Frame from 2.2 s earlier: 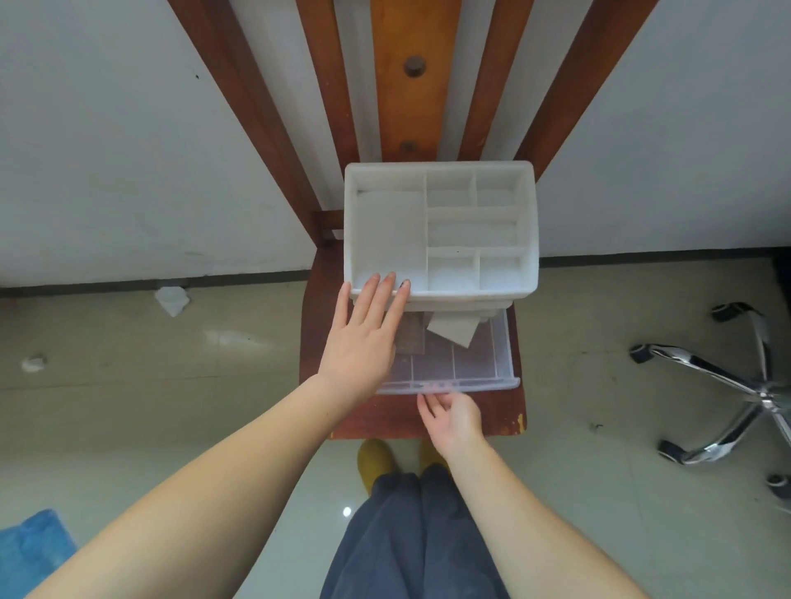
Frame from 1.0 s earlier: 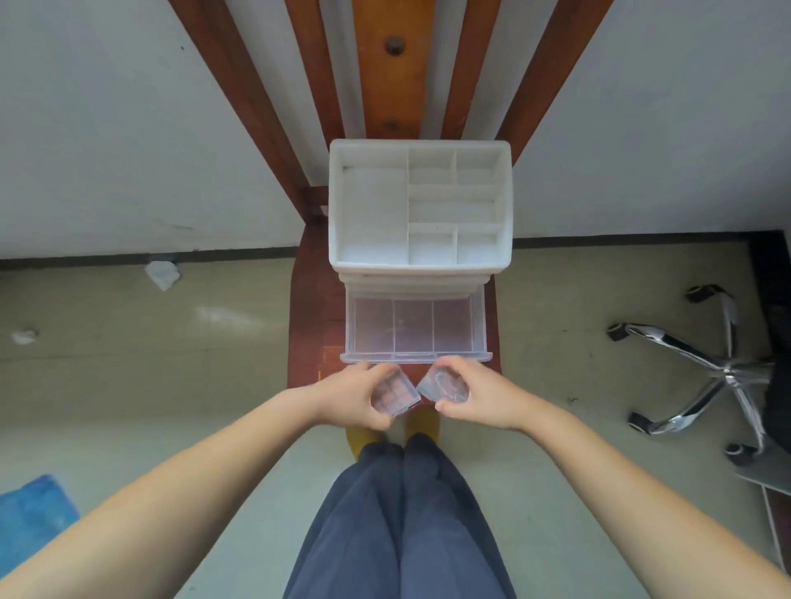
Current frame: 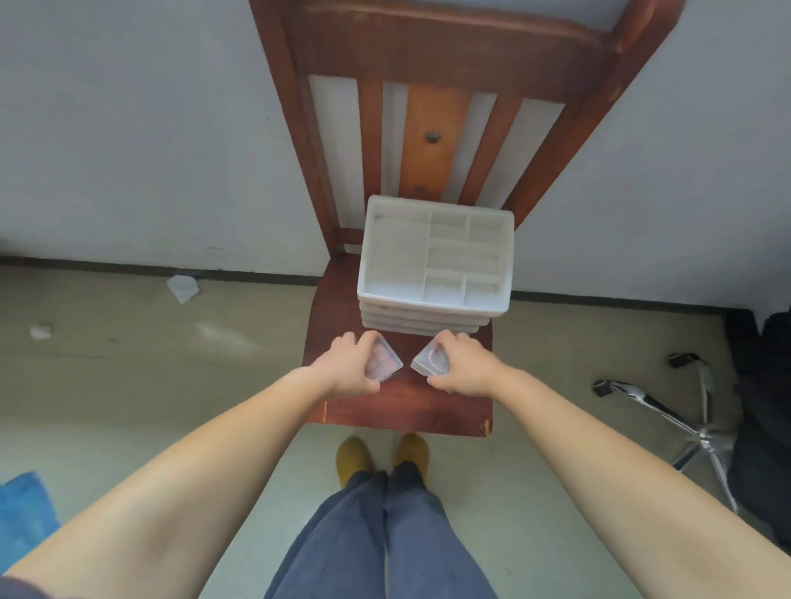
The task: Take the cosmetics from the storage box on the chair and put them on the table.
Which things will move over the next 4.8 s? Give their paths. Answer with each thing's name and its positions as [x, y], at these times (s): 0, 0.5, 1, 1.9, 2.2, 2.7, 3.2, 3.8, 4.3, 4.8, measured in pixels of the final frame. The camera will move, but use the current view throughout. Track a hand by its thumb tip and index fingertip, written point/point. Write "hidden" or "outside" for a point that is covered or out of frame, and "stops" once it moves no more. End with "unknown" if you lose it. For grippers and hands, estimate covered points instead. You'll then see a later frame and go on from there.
dark nine-shade eyeshadow palette: [381, 359] [243, 496] outside hidden hidden hidden hidden hidden hidden hidden
white square makeup case: [431, 359] [291, 442] outside hidden hidden hidden hidden hidden hidden hidden
left hand: [374, 382]/[374, 334] [264, 517]/[222, 491] outside unknown
right hand: [430, 379]/[435, 349] [306, 445]/[303, 414] outside unknown

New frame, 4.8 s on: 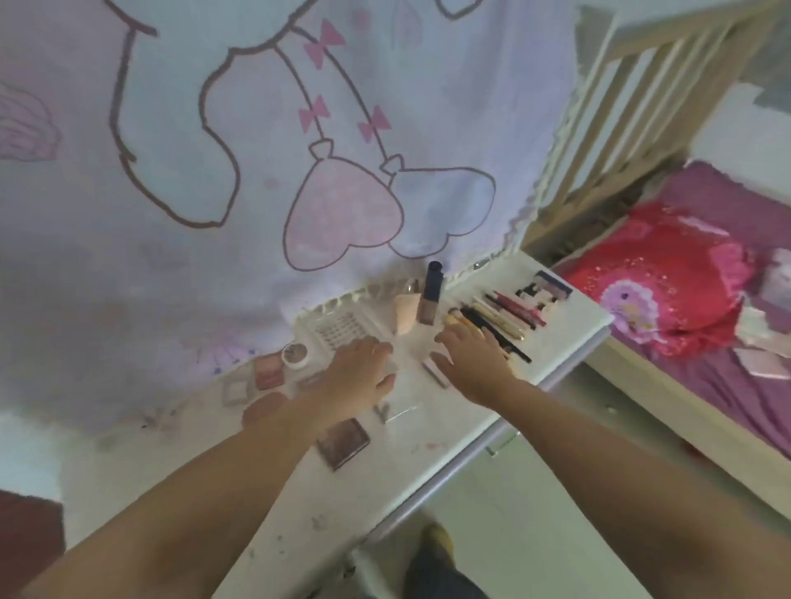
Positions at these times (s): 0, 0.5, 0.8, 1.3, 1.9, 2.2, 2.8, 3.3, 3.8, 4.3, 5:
left hand: [393, 371]/[389, 347] outside outside unknown
right hand: [432, 351]/[435, 337] outside outside unknown

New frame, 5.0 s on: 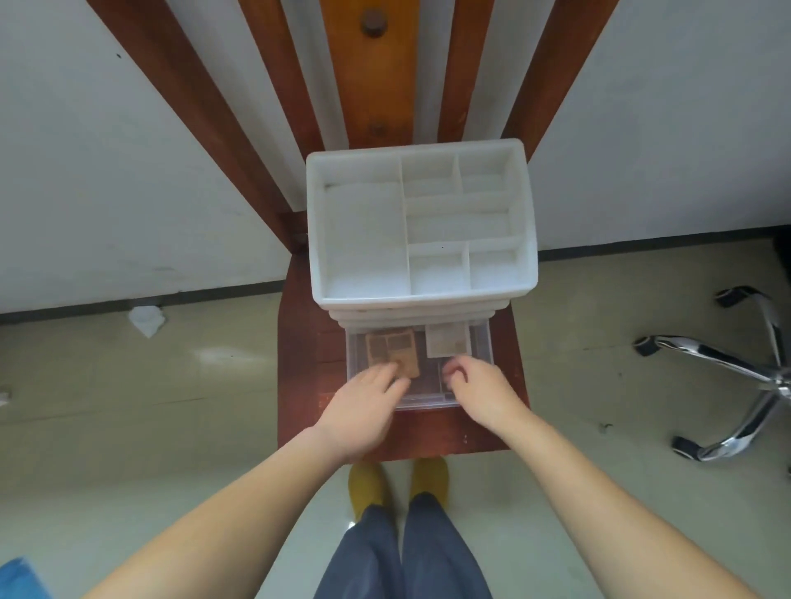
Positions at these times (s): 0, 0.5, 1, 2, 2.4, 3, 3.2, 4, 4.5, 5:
clear plastic drawer: [420, 364] [420, 364] [419, 367] [392, 343] [392, 343] hidden hidden hidden hidden hidden
tan four-shade makeup palette: [393, 352] [402, 364] [407, 454] [321, 408] outside hidden hidden hidden hidden hidden
white clear-lidded eyeshadow palette: [447, 338] [438, 350] [452, 443] [387, 380] [203, 559] hidden hidden hidden hidden hidden
left hand: [386, 403]/[404, 379] [394, 389]/[393, 340] [404, 485]/[399, 409] [328, 443]/[308, 368] outside unknown
right hand: [459, 372]/[445, 369] [437, 369]/[436, 329] [438, 453]/[445, 404] [389, 405]/[390, 348] outside/[177, 530] unknown

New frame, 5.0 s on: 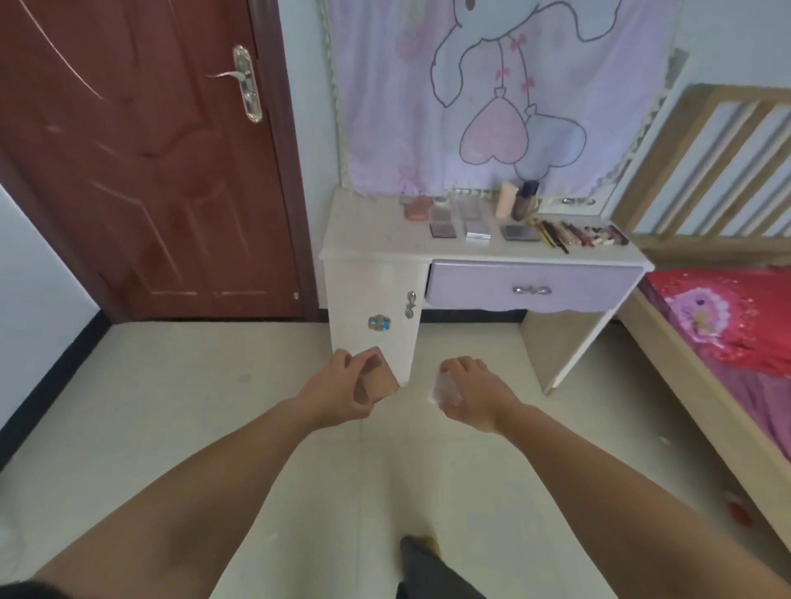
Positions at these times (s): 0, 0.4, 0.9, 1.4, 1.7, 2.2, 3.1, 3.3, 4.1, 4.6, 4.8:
tan four-shade makeup palette: [376, 377] [377, 266] [372, 220] [372, 227] [363, 228] [364, 186] [351, 195] stops
white clear-lidded eyeshadow palette: [445, 388] [430, 277] [406, 235] [405, 233] [406, 236] [406, 236] [406, 236] [406, 236] [403, 237] [379, 199] [372, 197]
left hand: [373, 403]/[372, 348] [377, 285]/[374, 253] [368, 232]/[377, 213] [370, 238]/[375, 221] [364, 225]/[356, 223] [356, 180]/[375, 191] [337, 195]/[345, 202] [336, 197]/[344, 203] [392, 223]/[394, 230] [369, 189]/[385, 197] [365, 188]/[379, 197]
right hand: [443, 401]/[442, 367] [429, 280]/[428, 262] [401, 233]/[402, 223] [387, 234]/[389, 221] [368, 238]/[366, 225] [361, 195]/[365, 183] [361, 184]/[360, 189] [360, 191]/[360, 196] [403, 240]/[404, 233] [377, 196]/[378, 188] [376, 175]/[375, 179]

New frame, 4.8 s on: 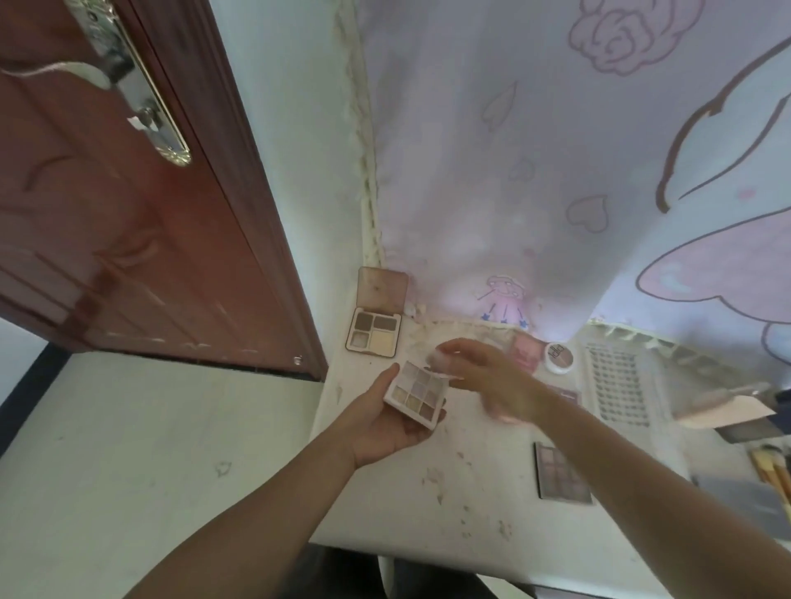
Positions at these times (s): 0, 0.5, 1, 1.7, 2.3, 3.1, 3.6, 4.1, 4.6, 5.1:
white clear-lidded eyeshadow palette: [417, 394] [423, 342] stops
round pink powder compact: [501, 408] [501, 408] [501, 408] [445, 393] [362, 394] [352, 390] stops
small clear square compact: [489, 348] [489, 348] [489, 348] [489, 348] [486, 345] [482, 340] [482, 371] [469, 369] [455, 354] [457, 355]
left hand: [403, 366]/[434, 381] [405, 356]/[419, 361] [420, 365]/[430, 371] [432, 379]/[458, 394] [339, 386]/[360, 392] [335, 376]/[335, 367] [451, 371]/[464, 382] [454, 372]/[464, 376] [443, 367]/[446, 372] [472, 390]/[482, 394]
right hand: [433, 362]/[429, 356] [446, 293]/[435, 292] [480, 323]/[482, 311] [434, 419]/[438, 373] [375, 343]/[372, 345] [474, 338]/[477, 330] [475, 374]/[477, 363] [479, 332]/[471, 338] [477, 316]/[473, 316] [509, 361]/[499, 344]

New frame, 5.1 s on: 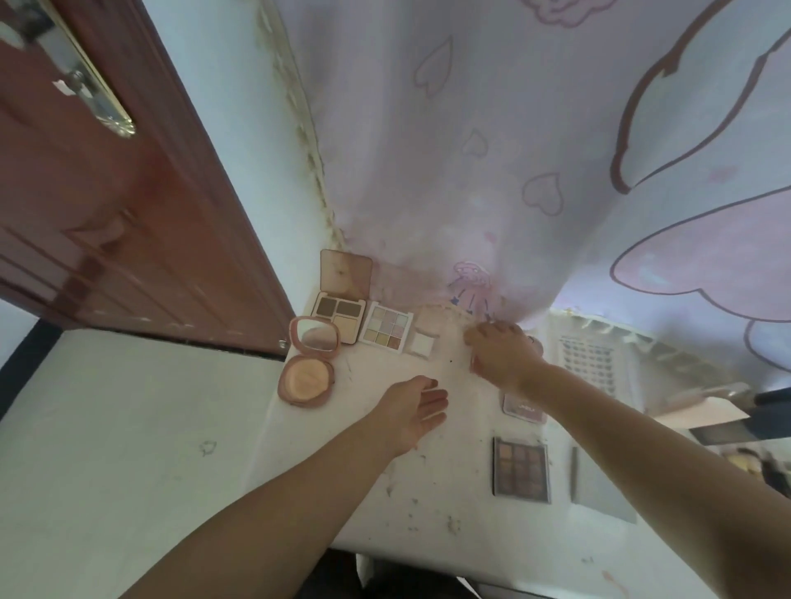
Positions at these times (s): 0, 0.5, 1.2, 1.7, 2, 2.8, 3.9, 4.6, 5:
dark nine-shade eyeshadow palette: [520, 469] [520, 469] [520, 469] [520, 469] [520, 469] [520, 469] [514, 467] [413, 436] [397, 400]
small pink blush compact: [483, 353] [460, 381] [456, 351] [454, 350] [454, 350] [454, 350] [454, 350] [454, 350] hidden
small red-brown eyeshadow quad: [522, 408] [522, 408] [522, 408] [518, 400] [498, 398] [379, 399] [356, 383] stops
left hand: [431, 382]/[442, 386] [448, 365]/[471, 380] [439, 367]/[450, 368] [470, 390]/[474, 388] [487, 394]/[501, 400] [360, 402]/[380, 405] [469, 453]/[478, 450] [400, 413]/[437, 434] [378, 404]/[400, 418]
right hand: [475, 353]/[467, 334] [448, 399]/[451, 375] [470, 301]/[462, 314] [514, 391]/[509, 379] [492, 410]/[498, 392] [398, 343]/[394, 351] [504, 492]/[500, 440] [428, 402]/[426, 397] [415, 338]/[410, 345]

